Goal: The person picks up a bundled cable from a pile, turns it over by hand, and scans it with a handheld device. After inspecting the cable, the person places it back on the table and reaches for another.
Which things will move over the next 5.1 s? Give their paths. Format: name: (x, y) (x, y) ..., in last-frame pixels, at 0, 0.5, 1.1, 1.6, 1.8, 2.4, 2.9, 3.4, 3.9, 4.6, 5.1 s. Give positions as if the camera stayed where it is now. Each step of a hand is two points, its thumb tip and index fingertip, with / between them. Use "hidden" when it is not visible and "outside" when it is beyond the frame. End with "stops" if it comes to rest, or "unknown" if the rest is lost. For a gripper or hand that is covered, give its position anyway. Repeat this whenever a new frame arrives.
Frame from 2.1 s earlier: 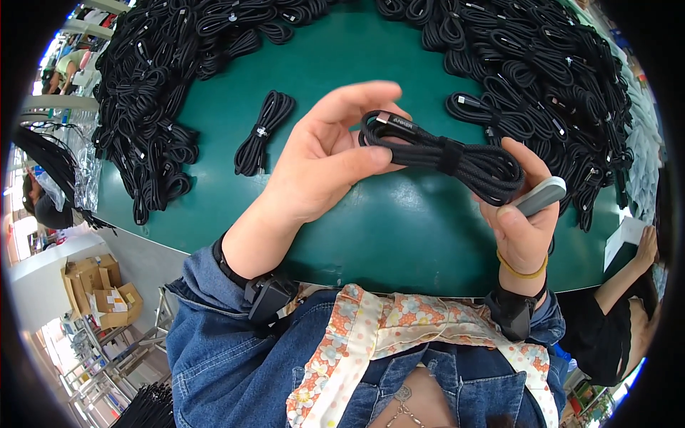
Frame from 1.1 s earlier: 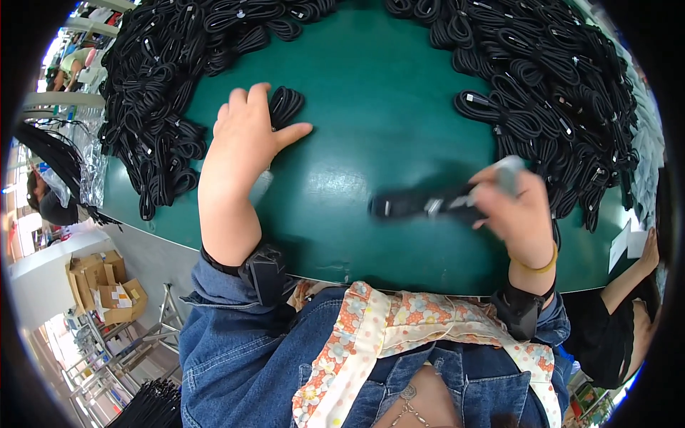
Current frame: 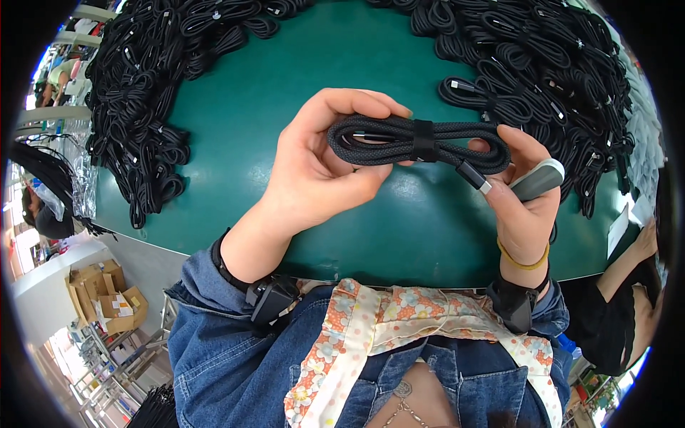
gray and white handheld device: (537, 180) (530, 174) (481, 193) (554, 158) (544, 158) (514, 158) (515, 168) (526, 164) (531, 187) (529, 141) (536, 146)
bundled black cable: (421, 142) (417, 153) (408, 220) hidden hidden hidden hidden hidden hidden hidden hidden
bundled black cable: hidden hidden hidden (216, 47) (216, 47) (395, 118) (430, 136) (432, 124) (427, 139) (451, 166) hidden
left hand: (383, 166)/(383, 109) (356, 111)/(395, 132) (307, 64)/(299, 51) (252, 69)/(221, 47) (248, 66)/(218, 52) (348, 93)/(352, 86) (360, 113)/(398, 110) (357, 106)/(397, 103) (393, 157)/(387, 89) (329, 85)/(354, 86) (224, 68)/(194, 44)
right hand: (487, 188)/(497, 127) (485, 183)/(486, 132) (458, 204)/(448, 182) (560, 140)/(542, 100) (547, 143)/(527, 103) (489, 159)/(477, 121) (501, 162)/(466, 132) (498, 167)/(480, 124) (476, 188)/(495, 128) (509, 141)/(489, 141) (549, 126)/(522, 99)

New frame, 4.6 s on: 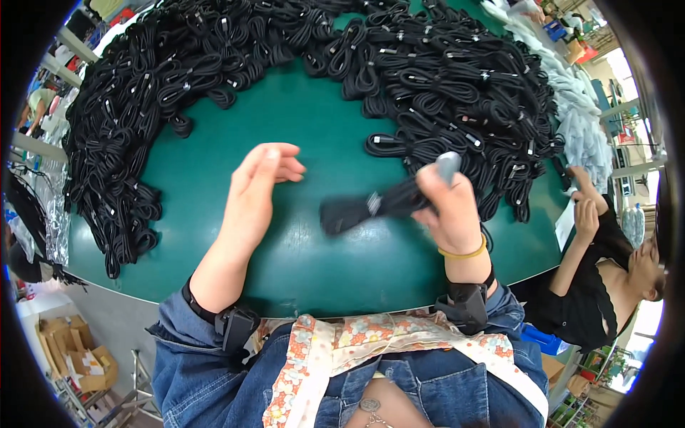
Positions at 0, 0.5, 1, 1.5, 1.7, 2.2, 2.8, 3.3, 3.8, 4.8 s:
gray and white handheld device: (444, 171) (452, 173) (437, 181) (422, 189) (442, 189) (452, 202) (432, 206) (434, 200) (437, 195) (448, 204)
bundled black cable: hidden hidden (156, 128) (322, 172) (361, 192) (363, 196) (352, 201) (355, 192) (364, 197) (364, 194)
left hand: (277, 152)/(296, 150) (191, 131)/(168, 106) (190, 137)/(167, 118) (285, 198)/(296, 161) (322, 225)/(331, 179) (329, 228)/(324, 170) (297, 192)/(317, 160) (296, 186)/(323, 168) (316, 198)/(326, 179) (292, 179)/(322, 167)
right hand: (426, 175)/(410, 179) (462, 154)/(433, 139) (441, 164)/(414, 162) (413, 185)/(392, 159) (413, 203)/(407, 153) (409, 213)/(423, 163) (399, 223)/(409, 175) unknown

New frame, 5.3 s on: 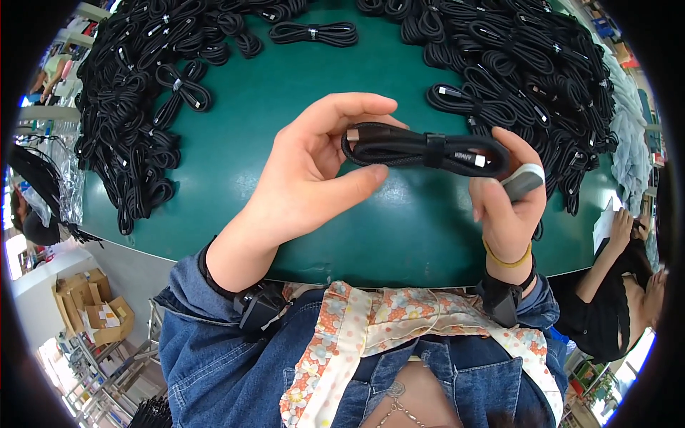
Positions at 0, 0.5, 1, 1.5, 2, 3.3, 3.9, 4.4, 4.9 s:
gray and white handheld device: (521, 183) (520, 158) (534, 164) (505, 168) (505, 164) (546, 160) (531, 168) (515, 170) (493, 160)
bundled black cable: (428, 150) (440, 166) hidden hidden hidden hidden hidden hidden hidden
bundled black cable: (181, 86) (179, 92) (211, 52) (422, 155) (419, 152) (539, 80) hidden hidden hidden
bundled black cable: (243, 37) (243, 37) (243, 37) (243, 37) (243, 37) (239, 33) (266, 60) (418, 154) (418, 165)
left hand: (378, 169)/(388, 98) (223, 73)/(184, 66) (214, 70)/(208, 59) (349, 125)/(384, 121) (352, 118)/(384, 124) (260, 77)/(252, 53) (259, 80)/(253, 67) (357, 136)/(382, 135) (362, 135)/(387, 143)
right hand: (491, 176)/(497, 129) (484, 180)/(462, 162) (536, 156)/(515, 123) (482, 168)/(464, 135) (480, 167)/(464, 133) (541, 168)/(516, 137) (534, 172)/(511, 126) (486, 175)/(478, 129) (471, 179)/(458, 143)

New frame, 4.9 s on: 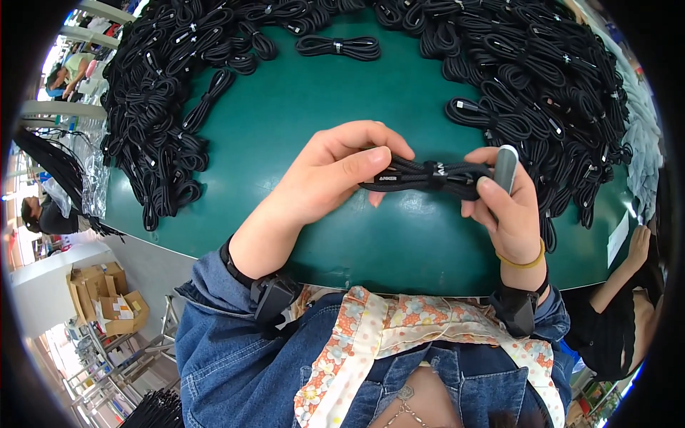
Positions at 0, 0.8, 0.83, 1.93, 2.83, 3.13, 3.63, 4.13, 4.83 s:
gray and white handheld device: (504, 171) (565, 153) (564, 156) (463, 147) (516, 156) (514, 159) (507, 166) (454, 213) (509, 168)
bundled black cable: (338, 47) (327, 53) (330, 58) (429, 161) (472, 165) (456, 166) (441, 158) (409, 239) hidden
bundled black cable: (209, 101) (209, 101) (209, 101) (209, 101) (209, 101) (209, 101) (209, 101) (209, 101) (311, 95)
left hand: (380, 147)/(404, 155) (318, 66)/(311, 41) (317, 74)/(309, 53) (363, 150)/(367, 128) (370, 139)/(410, 164) (371, 137)/(414, 163) (377, 122)/(410, 144) (349, 95)/(353, 104) (309, 112)/(296, 85)
right hand: (483, 190)/(472, 154) (549, 135)/(519, 116) (563, 139)/(533, 114) (451, 151)/(439, 158) (501, 153)/(478, 168) (513, 152)/(480, 171) (503, 155)/(472, 173) (446, 221)/(442, 220) (501, 172)/(473, 149)

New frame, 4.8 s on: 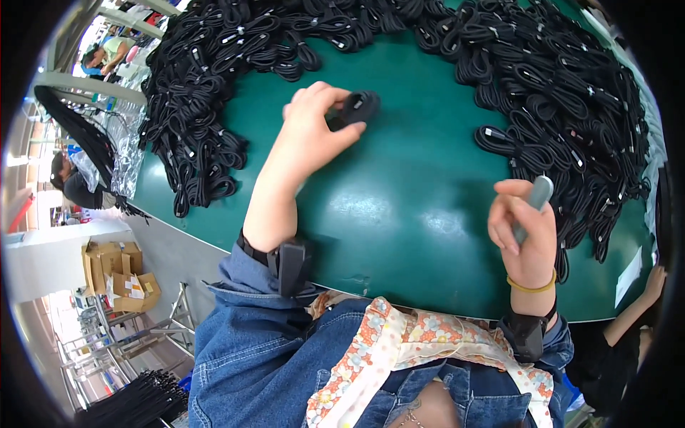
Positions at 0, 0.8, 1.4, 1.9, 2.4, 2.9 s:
gray and white handheld device: (533, 203) (528, 235) (528, 208) (517, 210) (588, 192) (563, 192)
bundled black cable: (351, 111) (439, 190) (453, 196) (446, 204) (591, 119) hidden
bundled black cable: (303, 51) (303, 51) (303, 51) (303, 51) (303, 51) (324, 86)
left hand: (348, 128)/(338, 100) (429, 204)/(425, 151) (383, 132)/(434, 182) (391, 122)/(418, 147) (316, 82)/(308, 76) (338, 98)/(320, 83)
right hand: (525, 206)/(501, 181) (479, 247)/(500, 186) (519, 206)/(496, 202) (495, 218)/(486, 197) (582, 180)/(559, 155) (574, 180)/(553, 154)

